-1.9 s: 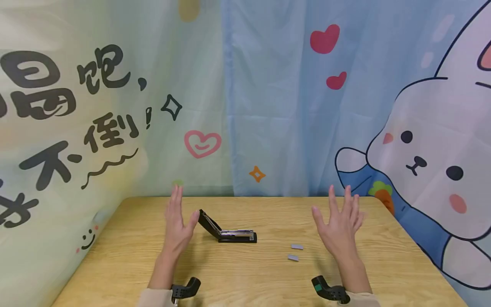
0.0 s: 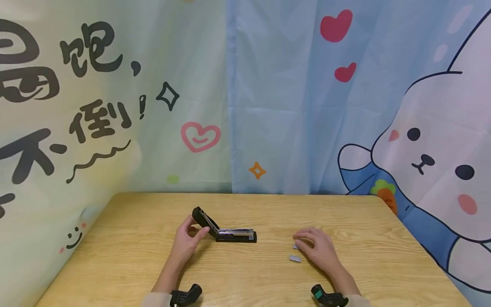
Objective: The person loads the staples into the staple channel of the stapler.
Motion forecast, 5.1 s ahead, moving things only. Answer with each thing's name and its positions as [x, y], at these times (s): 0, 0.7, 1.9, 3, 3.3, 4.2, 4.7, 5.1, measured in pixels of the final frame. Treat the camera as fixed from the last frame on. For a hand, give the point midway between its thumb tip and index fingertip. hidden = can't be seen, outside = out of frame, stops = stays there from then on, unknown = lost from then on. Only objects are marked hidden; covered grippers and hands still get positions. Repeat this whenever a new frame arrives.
silver staple strip: [295, 246] hidden [300, 240] [290, 234] [290, 234] [289, 234] [279, 226] [271, 223]
right hand: [298, 236] [298, 239] [298, 235] [295, 232] [294, 232] [293, 232] [282, 224] [274, 222]

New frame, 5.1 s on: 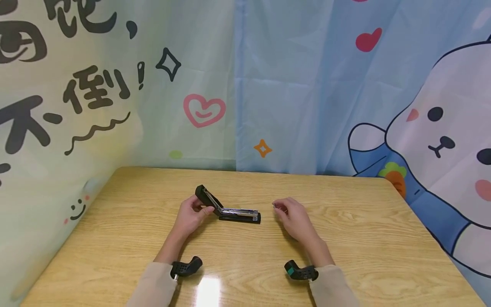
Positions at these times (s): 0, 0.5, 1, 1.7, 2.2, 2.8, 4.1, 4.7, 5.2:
silver staple strip: [275, 205] [262, 206] [259, 207] [258, 207] [257, 208] [256, 209] [253, 211] [250, 212] [248, 213]
right hand: [279, 204] [267, 204] [265, 204] [263, 205] [262, 205] [261, 205] [258, 208] [256, 209] [253, 211]

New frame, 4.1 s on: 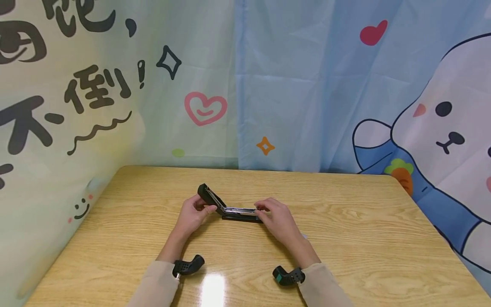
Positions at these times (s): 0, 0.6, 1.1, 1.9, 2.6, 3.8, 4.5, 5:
right hand: [260, 207] [258, 207] [256, 210] [255, 211] [254, 212] [260, 208] [294, 210] [302, 227]

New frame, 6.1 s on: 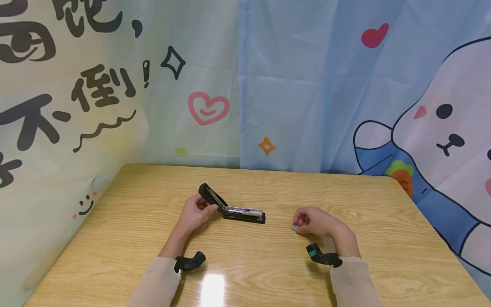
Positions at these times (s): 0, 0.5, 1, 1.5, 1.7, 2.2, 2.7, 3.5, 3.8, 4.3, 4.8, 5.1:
silver staple strip: [295, 228] [292, 224] [291, 223] [289, 221] [290, 221] [289, 220] [288, 218] [284, 215] [283, 210] [278, 206] [268, 202] [264, 203]
right hand: [299, 225] [296, 221] [293, 222] [291, 219] [293, 220] [292, 219] [291, 216] [288, 213] [286, 210] [282, 204] [273, 200] [268, 200]

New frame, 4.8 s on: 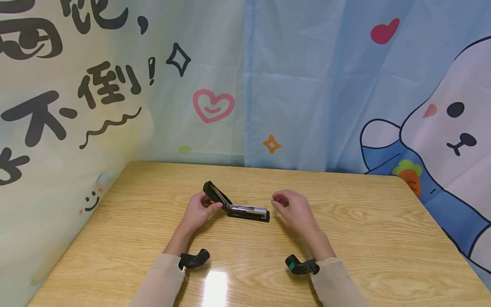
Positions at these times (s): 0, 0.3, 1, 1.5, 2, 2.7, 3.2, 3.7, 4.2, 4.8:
silver staple strip: [272, 201] [268, 201] [258, 204] [254, 207] [251, 207] [248, 207] [249, 207] [250, 207] stops
right hand: [277, 199] [272, 199] [262, 203] [258, 205] [256, 205] [255, 204] [256, 203] [257, 204] stops

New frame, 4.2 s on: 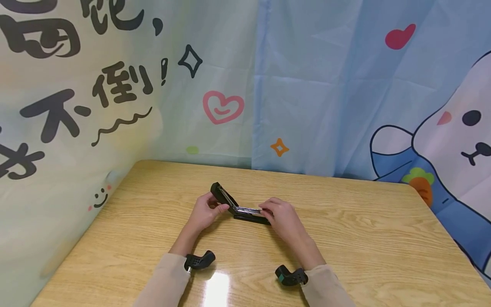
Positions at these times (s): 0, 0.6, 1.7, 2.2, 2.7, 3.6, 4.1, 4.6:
silver staple strip: [259, 210] [260, 210] [256, 210] [257, 210] [257, 210] [252, 211] [248, 211] [247, 211]
right hand: [265, 208] [267, 207] [262, 205] [264, 203] [265, 204] [260, 208] [256, 209] [256, 210]

